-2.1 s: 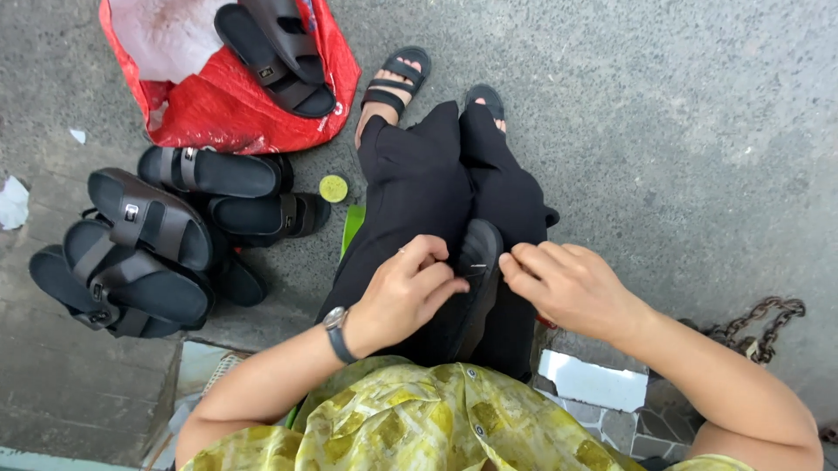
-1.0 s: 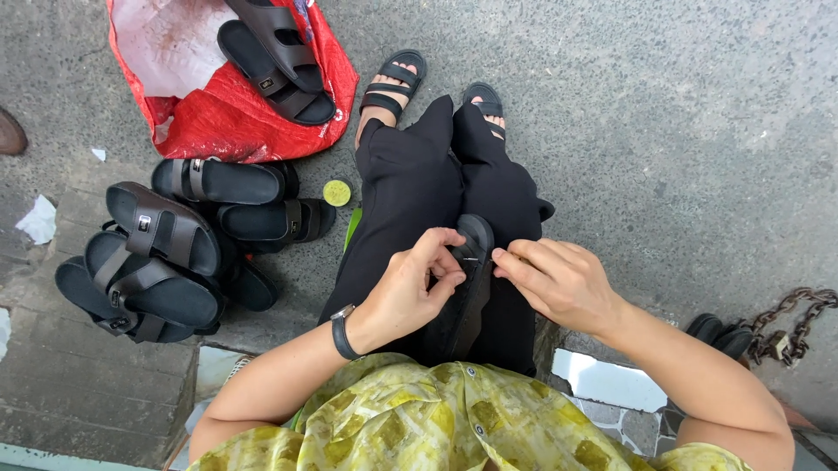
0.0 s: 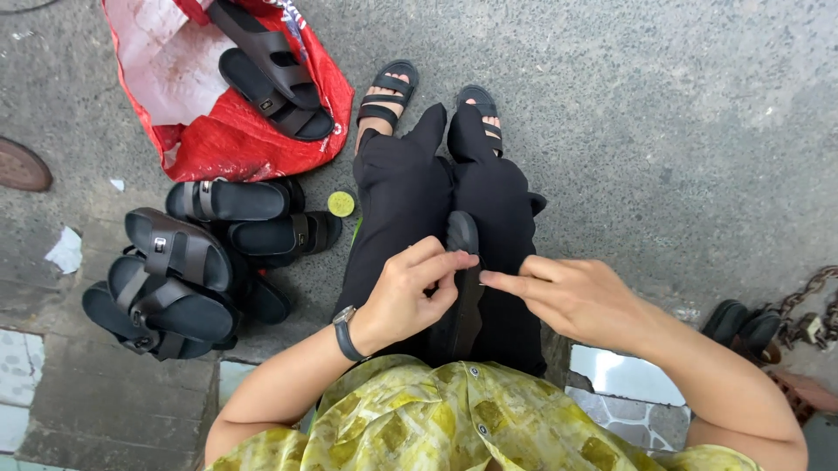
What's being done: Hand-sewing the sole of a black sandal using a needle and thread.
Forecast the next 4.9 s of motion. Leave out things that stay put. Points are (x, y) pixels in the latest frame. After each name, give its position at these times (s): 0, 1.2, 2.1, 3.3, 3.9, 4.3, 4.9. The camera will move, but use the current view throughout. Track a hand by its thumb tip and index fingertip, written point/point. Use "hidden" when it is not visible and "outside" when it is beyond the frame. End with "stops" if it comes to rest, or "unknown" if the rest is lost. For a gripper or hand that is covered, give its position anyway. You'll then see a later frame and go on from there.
black sandal with ridged sole: (461, 287) (461, 288) (473, 284) (456, 284) (436, 289) (451, 286) (451, 285)
wooden-handled sewing awl: (511, 281) (510, 277) (516, 255) (491, 265) (498, 266) (513, 266) (513, 265)
black sewing thread: hidden hidden (445, 223) hidden (476, 248) (487, 246) (487, 246)
left hand: (458, 270)/(474, 263) (465, 262)/(447, 268) (408, 166)/(397, 199) (472, 278)/(468, 234) (437, 276)/(439, 274) (459, 284)/(444, 255) (459, 286)/(446, 252)
right hand: (528, 289)/(487, 281) (499, 275)/(494, 281) (495, 253)/(495, 250) (494, 272)/(479, 257) (495, 275)/(481, 256) (514, 273)/(480, 258) (517, 270)/(483, 256)

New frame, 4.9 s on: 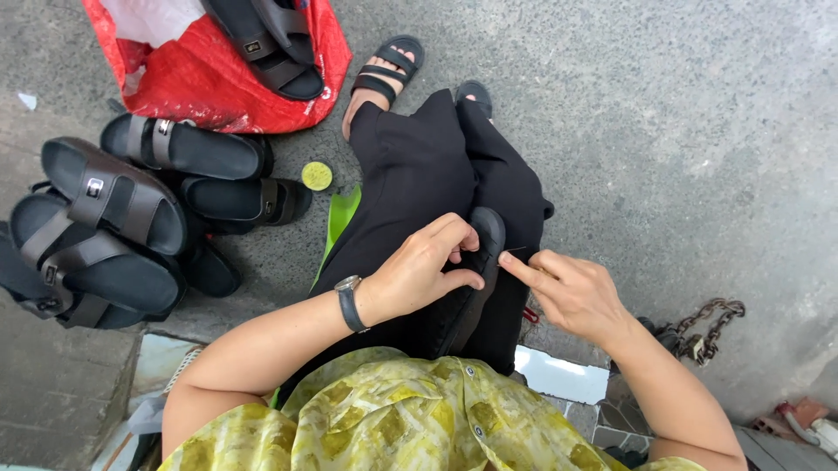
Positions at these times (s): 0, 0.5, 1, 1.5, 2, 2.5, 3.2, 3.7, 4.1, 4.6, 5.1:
black sandal with ridged sole: (471, 283) (472, 285) (472, 284) (471, 285) (471, 285) (472, 285) (481, 287) (488, 291) (494, 302) stops
wooden-handled sewing awl: (534, 270) (535, 270) (535, 271) (531, 273) (532, 277) (515, 268) (548, 288) (540, 305) (538, 285) (547, 289) (539, 296)
black sewing thread: (516, 249) (517, 249) (516, 250) (515, 252) hidden hidden (520, 254) (508, 269) (517, 267) stops
left hand: (479, 284)/(473, 248) (478, 284)/(473, 251) (475, 284)/(471, 251) (478, 284)/(472, 251) (478, 285)/(475, 248) (476, 257)/(477, 245) (491, 269)/(494, 266) (476, 274)/(495, 259) (515, 276)/(528, 255) (514, 274)/(517, 264) (510, 268)/(515, 265)
right hand: (536, 275)/(506, 257) (536, 280)/(507, 258) (537, 279)/(511, 256) (535, 286)/(504, 261) (532, 283)/(499, 257) (507, 277)/(504, 256) (543, 294)/(512, 262) (507, 305)/(520, 278) (517, 273)/(518, 267) (528, 266)/(526, 262) (517, 280)/(524, 273)

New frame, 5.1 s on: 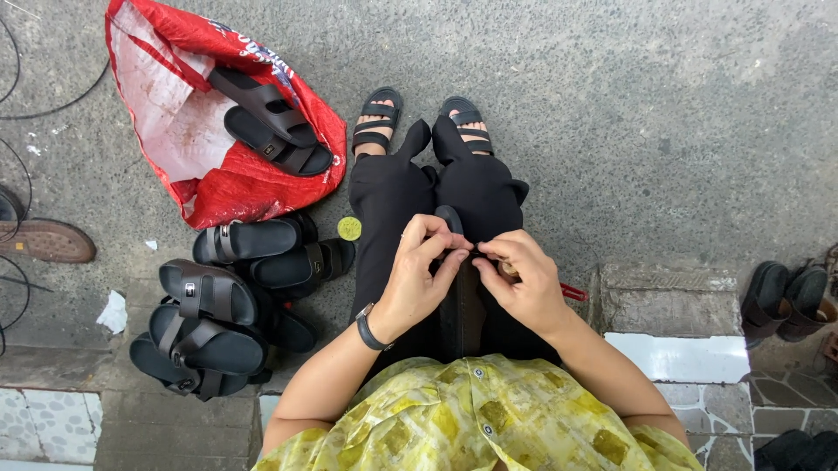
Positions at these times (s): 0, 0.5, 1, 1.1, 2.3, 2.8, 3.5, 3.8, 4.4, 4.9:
black sandal with ridged sole: (460, 284) (453, 281) (453, 281) (453, 281) hidden (474, 292) (470, 287) (472, 290) (469, 316) (473, 267)
wooden-handled sewing awl: (505, 267) (493, 265) (484, 263) (487, 258) hidden (597, 276) (654, 285) (552, 264) (524, 257) (529, 251)
red thread snips: (572, 292) (572, 292) (572, 292) (572, 292) (572, 292) (575, 290) (608, 274) (515, 257) (499, 250) (495, 210)
black sewing thread: (474, 250) (458, 255) (427, 241) (449, 257) hidden hidden hidden hidden hidden hidden
left hand: (464, 249)/(468, 245) (447, 257)/(445, 247) (399, 241)/(395, 212) (436, 263)/(424, 258) unknown
right hand: (482, 258)/(482, 250) (474, 258)/(470, 261) (469, 255)/(465, 262) (471, 253)/(466, 258) (475, 259)/(471, 255) (588, 282)/(591, 282) (629, 284)/(616, 271) (524, 264)/(518, 244) (494, 256)/(489, 235) (490, 216)/(489, 198)

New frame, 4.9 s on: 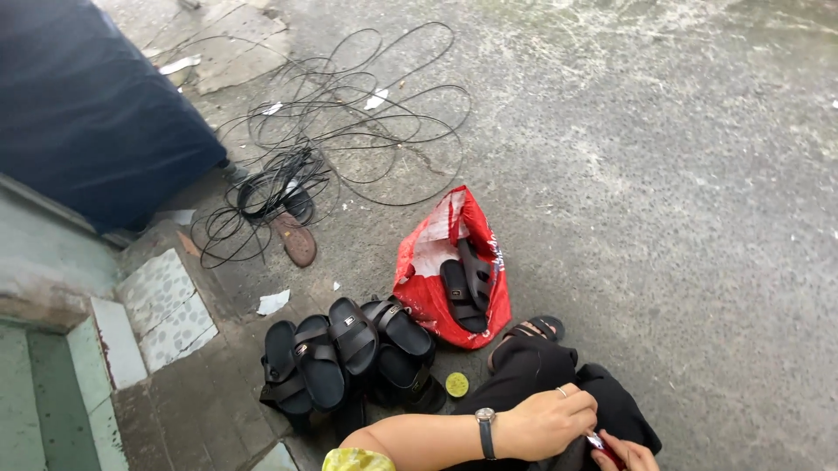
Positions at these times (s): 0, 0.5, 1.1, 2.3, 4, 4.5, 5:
black sandal with ridged sole: (571, 454) (567, 463) (550, 464) (545, 462) hidden hidden hidden
wooden-handled sewing awl: outside outside (592, 446) outside outside hidden hidden
red thread snips: (604, 447) (611, 453) (586, 425) (583, 449) outside outside outside
left hand: (591, 428)/(588, 427) (589, 429)/(577, 413) (555, 417)/(556, 416) (502, 373)/(495, 365) unknown
right hand: (595, 452)/(603, 436) (601, 456)/(607, 439) (587, 429)/(592, 413) (563, 453)/(593, 460) outside outside outside

